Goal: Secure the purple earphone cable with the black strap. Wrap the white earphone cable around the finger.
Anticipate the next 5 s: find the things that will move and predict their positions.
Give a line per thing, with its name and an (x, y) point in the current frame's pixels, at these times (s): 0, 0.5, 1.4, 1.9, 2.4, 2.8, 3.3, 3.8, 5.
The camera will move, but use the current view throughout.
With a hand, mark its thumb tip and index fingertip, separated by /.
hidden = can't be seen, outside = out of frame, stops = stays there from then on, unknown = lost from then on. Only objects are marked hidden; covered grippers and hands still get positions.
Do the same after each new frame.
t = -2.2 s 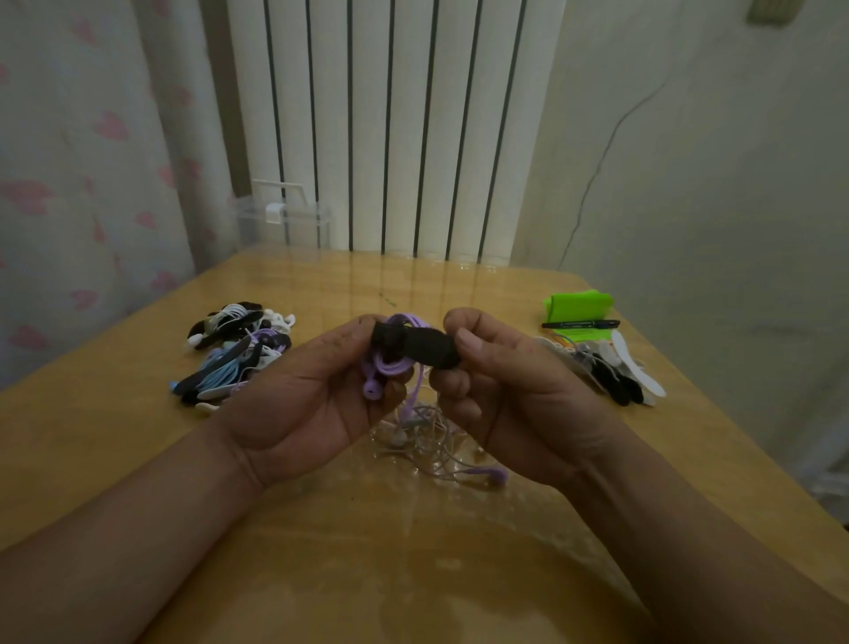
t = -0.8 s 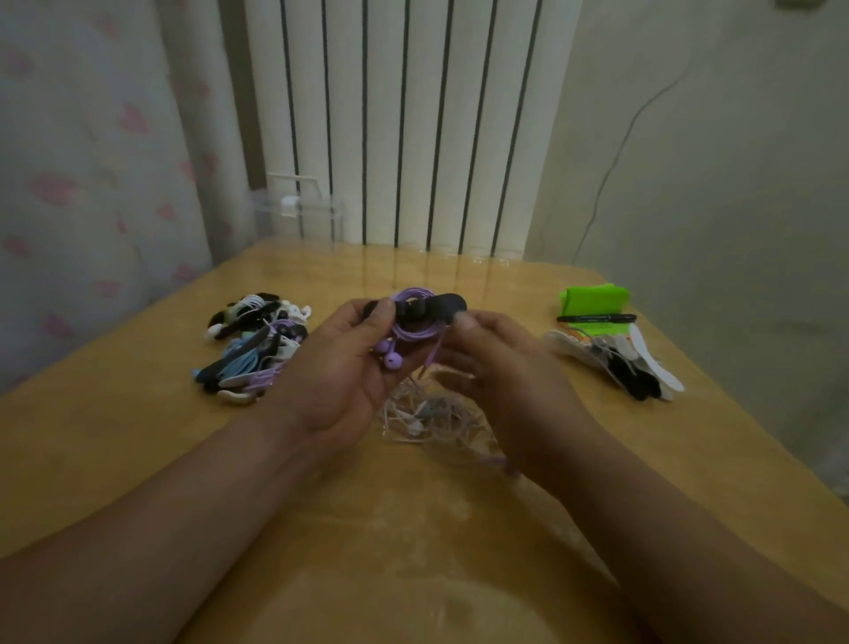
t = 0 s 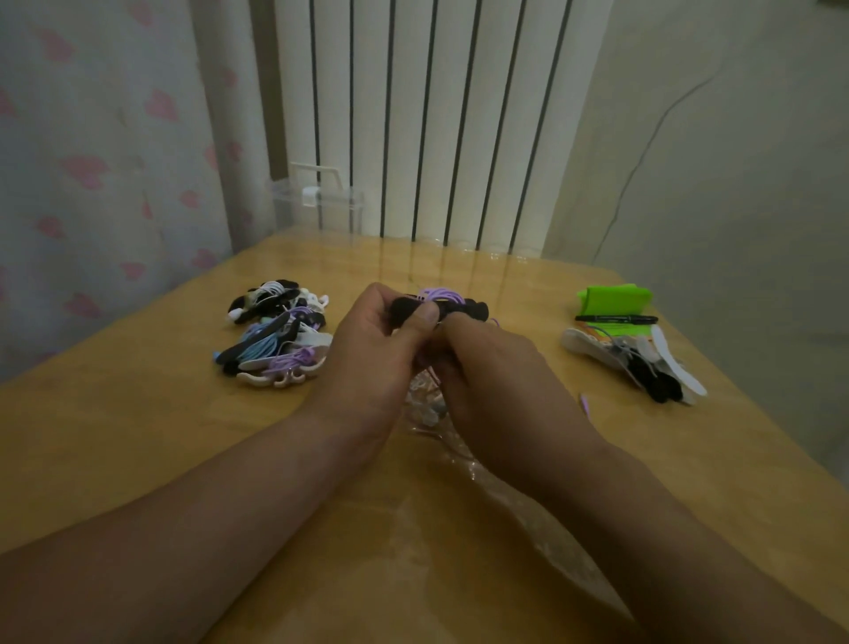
coiled purple earphones: (440, 300) (461, 344) (442, 349) (279, 284) (261, 301) (249, 314) stops
black strap: (439, 311) (458, 336) (451, 336) (270, 275) (265, 283) (262, 289) stops
white earphones with pale blue earbuds: (428, 402) (428, 402) (428, 402) (428, 402) (428, 402) (428, 402) (428, 402) (449, 349) (513, 308)
tangled white and purple earphones: (427, 409) (427, 409) (427, 409) (427, 409) (427, 409) (427, 409) (465, 396) (449, 370) (486, 408)
left hand: (427, 307)/(428, 315) (448, 323)/(447, 326) (440, 325)/(441, 290) (257, 250)/(271, 234) (312, 272)/(314, 233) (463, 339)/(473, 350) (431, 321)/(444, 331) (443, 287)/(464, 288) (489, 355)/(489, 359)
right hand: (441, 355)/(430, 356) (487, 318)/(485, 317) (470, 308)/(479, 333) (496, 271)/(484, 281) (515, 314)/(498, 319) (576, 315)/(554, 307) (520, 323)/(508, 325) (492, 346)/(451, 310) (555, 254)/(542, 265)

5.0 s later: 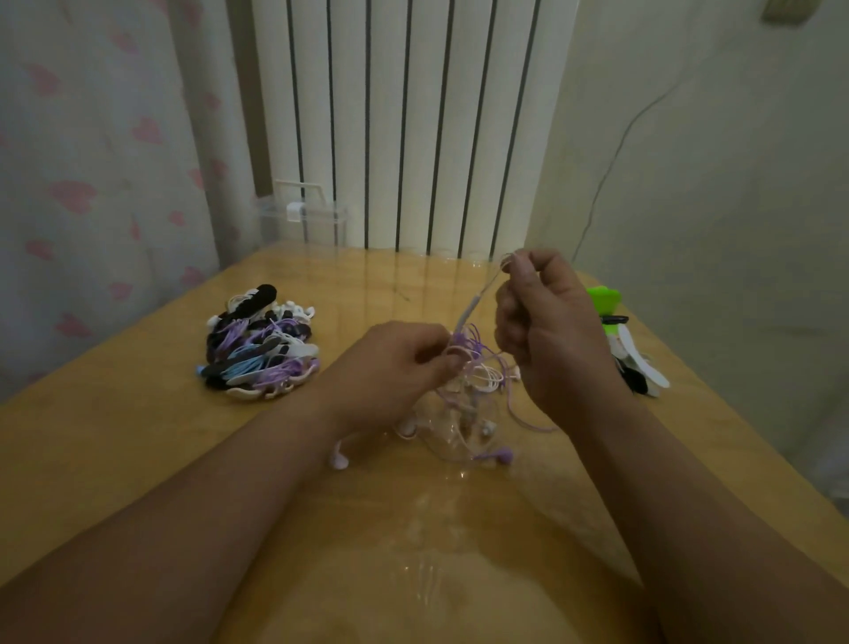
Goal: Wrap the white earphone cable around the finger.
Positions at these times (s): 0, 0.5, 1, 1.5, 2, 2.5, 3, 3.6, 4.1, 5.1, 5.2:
white earphones with pale blue earbuds: (472, 312) (529, 288) (493, 309) (426, 192) (340, 44) (391, 63) (323, 57) (414, 248) (342, 222) (434, 282) (417, 283)
tangled white and purple earphones: (458, 405) (427, 391) (472, 436) (412, 383) (413, 410) (422, 420) stops
left hand: (462, 357)/(463, 361) (396, 331)/(367, 350) (542, 388)/(516, 347) (425, 155)/(445, 184) outside outside outside (450, 170)/(456, 237) (235, 163)/(265, 177) (413, 256)/(415, 287) (389, 258)/(391, 287)
right hand: (516, 262)/(504, 273) (611, 224)/(604, 263) (532, 231)/(515, 268) (433, 334)/(413, 335) (466, 389)/(452, 391) (453, 279)/(453, 212) (356, 321)/(336, 321) (439, 215)/(417, 238) (501, 313)/(483, 331) (467, 307)/(458, 312) (467, 322)/(453, 328)

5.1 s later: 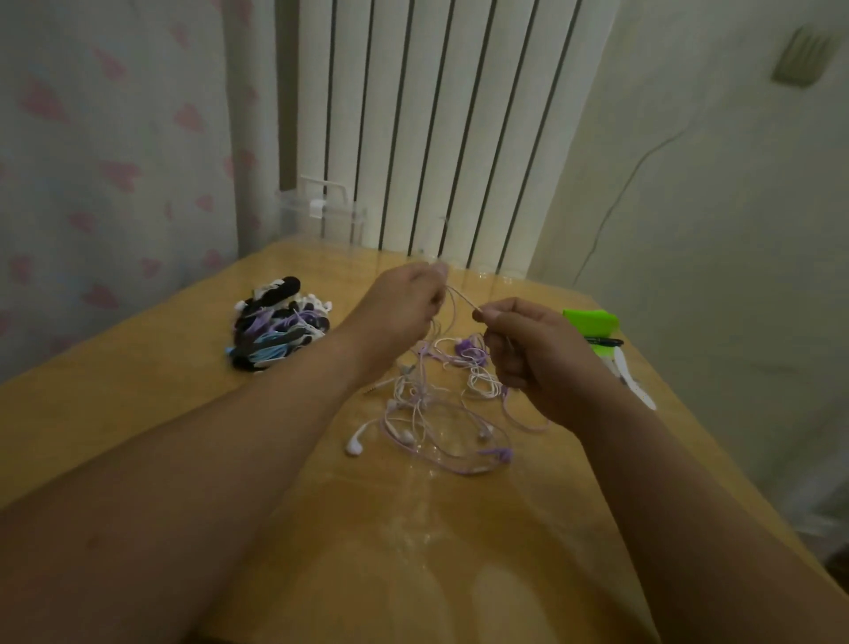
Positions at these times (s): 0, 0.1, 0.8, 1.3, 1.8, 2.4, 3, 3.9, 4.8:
white earphones with pale blue earbuds: (454, 292) (437, 292) (399, 329) (431, 301) (437, 297) (433, 324) (419, 309) (449, 311) (525, 252)
left hand: (440, 268)/(439, 296) (417, 267)/(417, 293) (402, 328)/(412, 355) (423, 271)/(456, 282) (425, 286)/(460, 279) (401, 275)/(398, 292) (361, 259)/(393, 260) (446, 266)/(471, 237) (512, 278)/(520, 232)
right hand: (484, 319)/(475, 323) (482, 332)/(468, 336) (552, 327)/(574, 352) (421, 336)/(407, 339) (441, 313)/(445, 318) (607, 294)/(611, 309) (498, 315)/(493, 339) (460, 304)/(448, 310) (504, 220)/(504, 209)

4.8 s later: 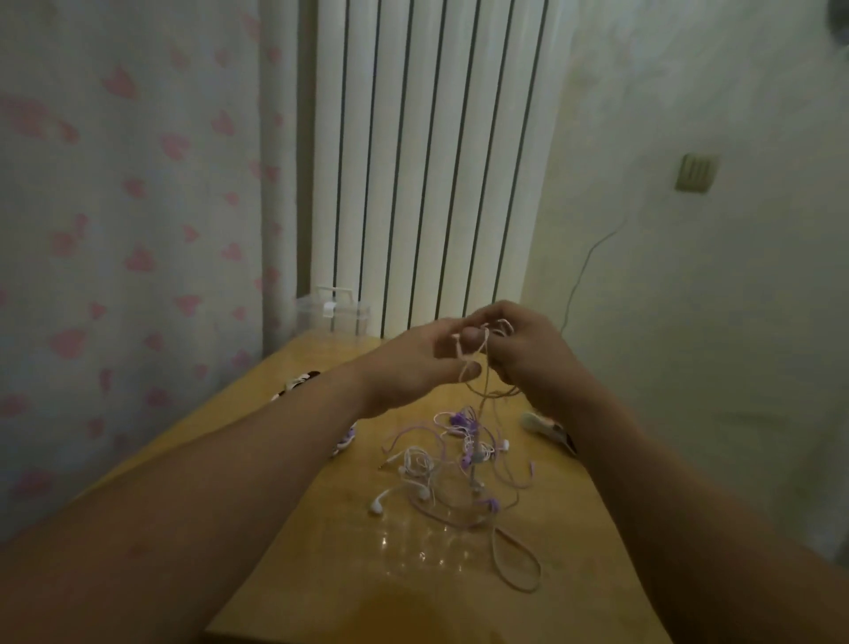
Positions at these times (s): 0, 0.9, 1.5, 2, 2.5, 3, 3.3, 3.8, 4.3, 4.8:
white earphones with pale blue earbuds: (484, 352) (416, 377) (419, 371) (421, 382) (433, 380) (443, 384) (448, 398) (436, 392) (452, 412) (428, 393)
left hand: (476, 370)/(481, 337) (385, 341)/(405, 336) (380, 335)/(397, 336) (389, 340)/(410, 339) (409, 371)/(426, 390) (432, 379)/(441, 399) (441, 413)/(453, 424) (433, 385)/(441, 370) (443, 420)/(464, 417) (425, 393)/(443, 376)
right hand: (468, 333)/(468, 325) (456, 407)/(457, 419) (460, 379)/(469, 418) (454, 385)/(449, 394) (447, 368)/(437, 381) (450, 363)/(451, 379) (463, 377)/(460, 389) (440, 410)/(432, 424) (463, 401)/(460, 396) (443, 401)/(432, 419)

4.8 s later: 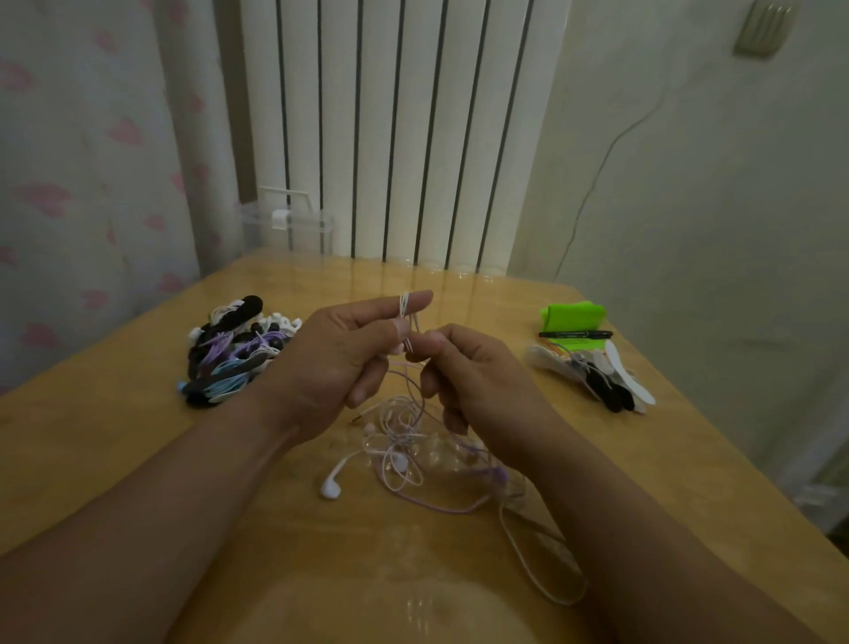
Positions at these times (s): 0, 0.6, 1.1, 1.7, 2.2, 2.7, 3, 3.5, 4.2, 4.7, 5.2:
white earphones with pale blue earbuds: (405, 323) (402, 310) (445, 358) (407, 316) (424, 335) (403, 314) (426, 355) (385, 292) (402, 308) (409, 318) (408, 315)
left hand: (399, 321)/(427, 296) (395, 326)/(414, 285) (439, 385)/(477, 363) (403, 328)/(420, 297) (424, 349)/(464, 340) (399, 332)/(417, 300) (421, 365)/(408, 407) (385, 299)/(411, 282) (397, 312)/(443, 317) (406, 334)/(428, 339) (390, 312)/(409, 348)
right hand: (428, 333)/(412, 360) (413, 358)/(406, 371) (464, 321)/(452, 321) (420, 367)/(408, 374) (461, 321)/(452, 329) (410, 360)/(413, 383) (431, 348)/(441, 356) (398, 359)/(382, 373) (445, 329)/(430, 345) (446, 330)/(436, 361) (477, 315)/(459, 338)

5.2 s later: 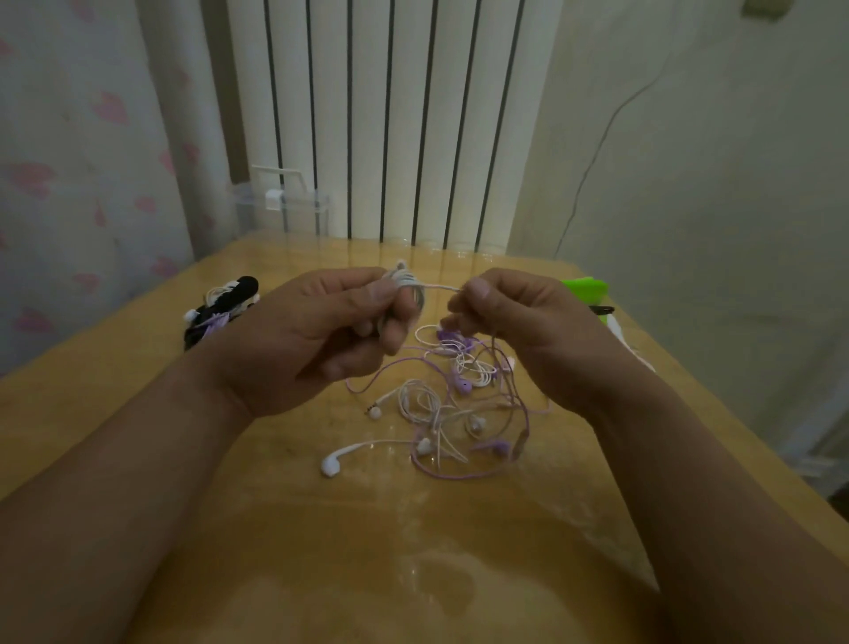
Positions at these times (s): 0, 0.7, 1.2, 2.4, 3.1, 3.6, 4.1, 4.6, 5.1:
white earphones with pale blue earbuds: (406, 287) (411, 286) (390, 272) (408, 288) (409, 277) (430, 306) (386, 273) (387, 281) (375, 276)
gray strap: hidden hidden hidden hidden hidden hidden (567, 339) (548, 350) (444, 317)
left hand: (387, 283)/(407, 319) (408, 310)/(414, 337) (379, 274)/(426, 269) (403, 312)/(419, 331) (413, 295)/(427, 271) (429, 329)/(447, 303) (392, 293)/(396, 329) (389, 291)/(408, 310) (378, 279)/(417, 275)
right hand: (476, 286)/(458, 310) (457, 302)/(442, 317) (460, 297)/(444, 301) (442, 302)/(439, 316) (417, 333)/(404, 311) (463, 306)/(423, 314) (600, 321)/(588, 314) (566, 345)/(569, 345) (443, 305)/(424, 315)

